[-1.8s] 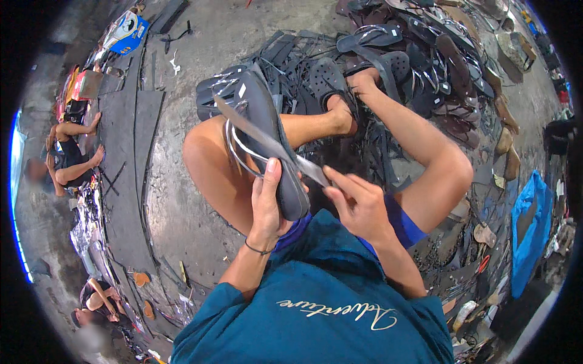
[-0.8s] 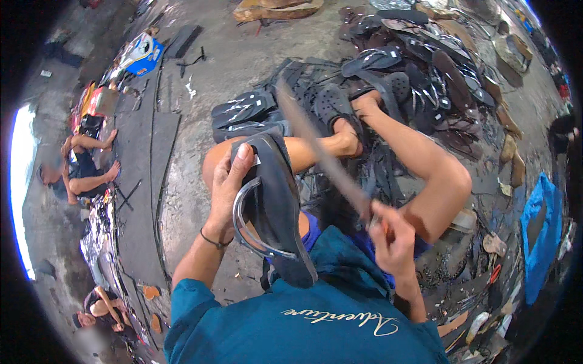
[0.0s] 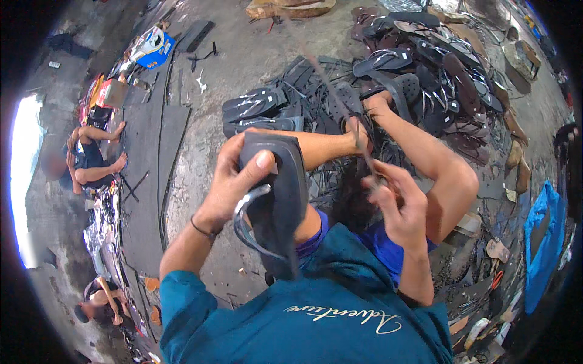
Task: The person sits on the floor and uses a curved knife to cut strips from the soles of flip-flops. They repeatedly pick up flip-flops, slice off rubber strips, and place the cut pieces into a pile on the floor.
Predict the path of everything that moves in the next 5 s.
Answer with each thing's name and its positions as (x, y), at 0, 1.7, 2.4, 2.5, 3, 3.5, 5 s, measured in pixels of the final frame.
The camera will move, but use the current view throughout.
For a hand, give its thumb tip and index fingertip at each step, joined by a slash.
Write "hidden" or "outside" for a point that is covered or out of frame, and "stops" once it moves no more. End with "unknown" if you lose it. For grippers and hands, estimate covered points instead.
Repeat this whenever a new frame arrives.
curved knife with orange handle: (351, 127) (340, 247) (356, 132) (369, 107) (363, 190) (340, 192) (495, 96)
black flip-flop with silver straps: (275, 200) (300, 251) (326, 188) (313, 174) (310, 144) (301, 162) (251, 95)
left hand: (272, 151)/(277, 140) (313, 245)/(316, 225) (328, 238)/(321, 183) (290, 329)/(297, 303) (298, 131)/(320, 128) (298, 161)/(309, 157) (293, 111)/(291, 102)
right hand: (376, 185)/(375, 165) (398, 273)/(399, 253) (385, 218)/(378, 174) (387, 204)/(381, 167) (381, 237)/(391, 223) (372, 236)/(381, 220) (490, 92)/(478, 85)

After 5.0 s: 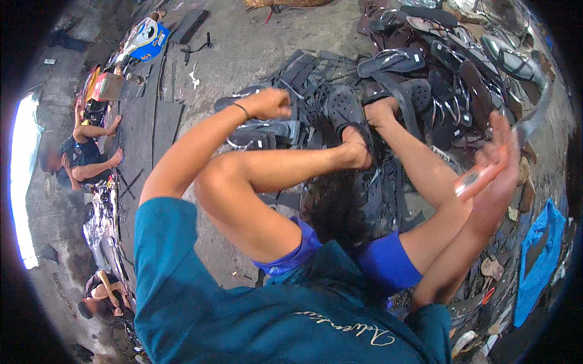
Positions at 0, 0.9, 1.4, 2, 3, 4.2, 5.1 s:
curved knife with orange handle: (519, 135) (378, 212) (309, 236) (313, 227) (320, 151) (300, 212) (345, 143)
black flip-flop with silver straps: (260, 135) (272, 214) (275, 258) (242, 250) (281, 235) (285, 191) (311, 240)
left hand: (288, 116)/(287, 105) (222, 122)/(262, 140) (251, 196)/(266, 188) (239, 213)/(251, 187) (280, 248)/(245, 203) (287, 209)/(303, 209) (310, 253)/(307, 236)
right hand: (515, 131)/(502, 115) (405, 215)/(407, 194) (345, 277)/(351, 262) (355, 268)/(359, 253) (367, 247)/(370, 182) (344, 259)/(343, 242) (328, 203)/(336, 194)

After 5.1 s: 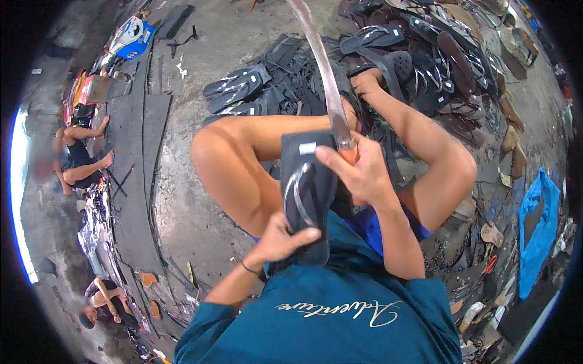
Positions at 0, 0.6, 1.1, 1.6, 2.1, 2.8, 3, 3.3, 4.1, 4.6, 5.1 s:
curved knife with orange handle: (332, 96) (297, 197) (329, 138) (324, 251) (294, 239) (340, 102) (340, 162) (334, 193) (445, 120) (453, 147) (414, 123)
black flip-flop with silver straps: (308, 193) (271, 216) (245, 191) (290, 251) (311, 259) (277, 160) (280, 135) (278, 155) (346, 168) (339, 142) (284, 112)
left hand: (308, 212)/(303, 199) (240, 164)/(245, 147) (243, 168)/(241, 134) (296, 252)/(297, 238) (320, 271)/(319, 244) (271, 163)/(301, 150) (277, 121)/(300, 115) (284, 152)/(290, 146) (315, 194)/(310, 164) (236, 149)/(235, 107) (316, 135)/(315, 118)
right hand: (321, 153)/(327, 148) (339, 236)/(343, 214) (371, 193)/(370, 171) (384, 273)/(383, 251) (357, 266)/(353, 237) (366, 202)/(355, 166) (369, 219)/(374, 199) (369, 236)/(376, 221) (403, 153)/(405, 137) (416, 159)/(413, 145) (355, 177)/(354, 162)

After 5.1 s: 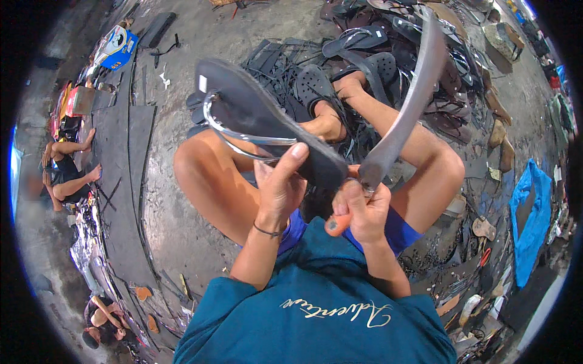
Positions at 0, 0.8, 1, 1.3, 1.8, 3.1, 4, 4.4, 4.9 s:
curved knife with orange handle: (401, 127) (314, 157) (337, 143) (322, 156) (318, 153) (508, 148) (423, 193) (453, 232) (406, 213)
black flip-flop with silver straps: (266, 123) (252, 138) (255, 137) (256, 122) (250, 129) (219, 93) stops
black flip-flop with silver straps: hidden hidden hidden hidden hidden hidden hidden (206, 94) (173, 53)
left hand: (300, 145)/(298, 127) (240, 141)/(270, 144) (236, 135)/(259, 131) (245, 113)/(264, 104) (259, 119)/(268, 107) (299, 135)/(307, 108) (262, 112)/(258, 101) (216, 91)/(213, 84) (159, 39)/(170, 35)
right hand: (342, 185)/(340, 170) (359, 209)/(363, 189) (360, 210)/(367, 191) (346, 210)/(357, 192) (345, 200)/(353, 183) (513, 148)/(501, 142) (423, 203)/(416, 205) (444, 235)/(452, 232) (397, 232)/(406, 225)

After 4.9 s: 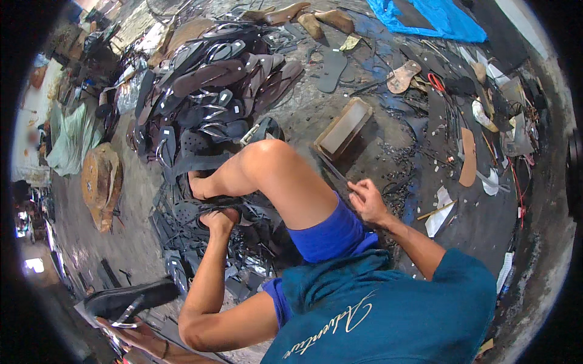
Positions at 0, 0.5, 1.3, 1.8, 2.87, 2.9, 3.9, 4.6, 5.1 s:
curved knife with orange handle: (339, 176) (349, 154) (360, 141) (277, 299) (282, 303) (286, 302) (178, 269) (252, 279) (215, 294)
black flip-flop with silver straps: (129, 301) (203, 294) (220, 293) (241, 326) (244, 344) (248, 343) (212, 330) (206, 304) (226, 302)
left hand: (117, 311)/(117, 301) (159, 282)/(171, 269) (169, 290)/(184, 274) (197, 326)/(205, 311) (228, 339)/(215, 321) (234, 339)/(222, 321) outside/(274, 336) (209, 308)/(210, 295) (238, 307)/(232, 296)
right hand: (353, 194)/(351, 181) (357, 179)/(356, 163) (379, 160)/(365, 144) (320, 293)/(306, 283) (315, 282)/(300, 276) (321, 281)/(306, 275) (239, 293)/(236, 296) (301, 274)/(289, 263) (251, 287)/(237, 281)

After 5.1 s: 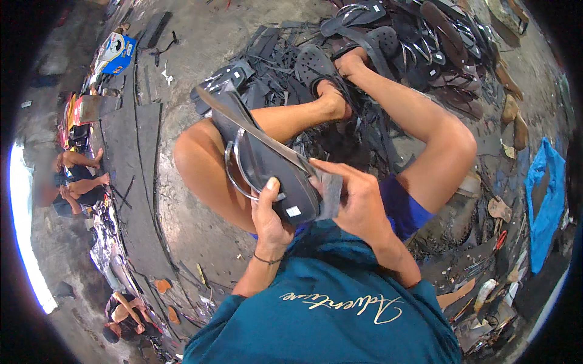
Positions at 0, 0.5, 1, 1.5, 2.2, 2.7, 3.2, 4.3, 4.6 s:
curved knife with orange handle: (278, 147) (271, 165) (284, 88) (293, 134) (289, 207) (264, 184) hidden (313, 183) (284, 176)
black flip-flop with silver straps: (264, 162) (257, 170) (279, 182) (298, 202) (249, 222) (250, 223) (240, 216) (253, 145) (249, 149)
left hand: (272, 180)/(276, 164) (249, 188)/(275, 187) (288, 210)/(285, 187) (289, 165)/(286, 155) (212, 173)/(226, 159) (244, 195)/(251, 181) (192, 149)/(215, 144) (266, 165)/(280, 151) (264, 178)/(276, 165)
right hand: (321, 183)/(319, 165) (318, 197)/(317, 174) (294, 107)/(294, 108) (303, 193)/(317, 181) (330, 229)/(334, 209) (340, 212)/(340, 184) (336, 123)/(329, 96) (358, 224)/(365, 203) (331, 214)/(336, 194)

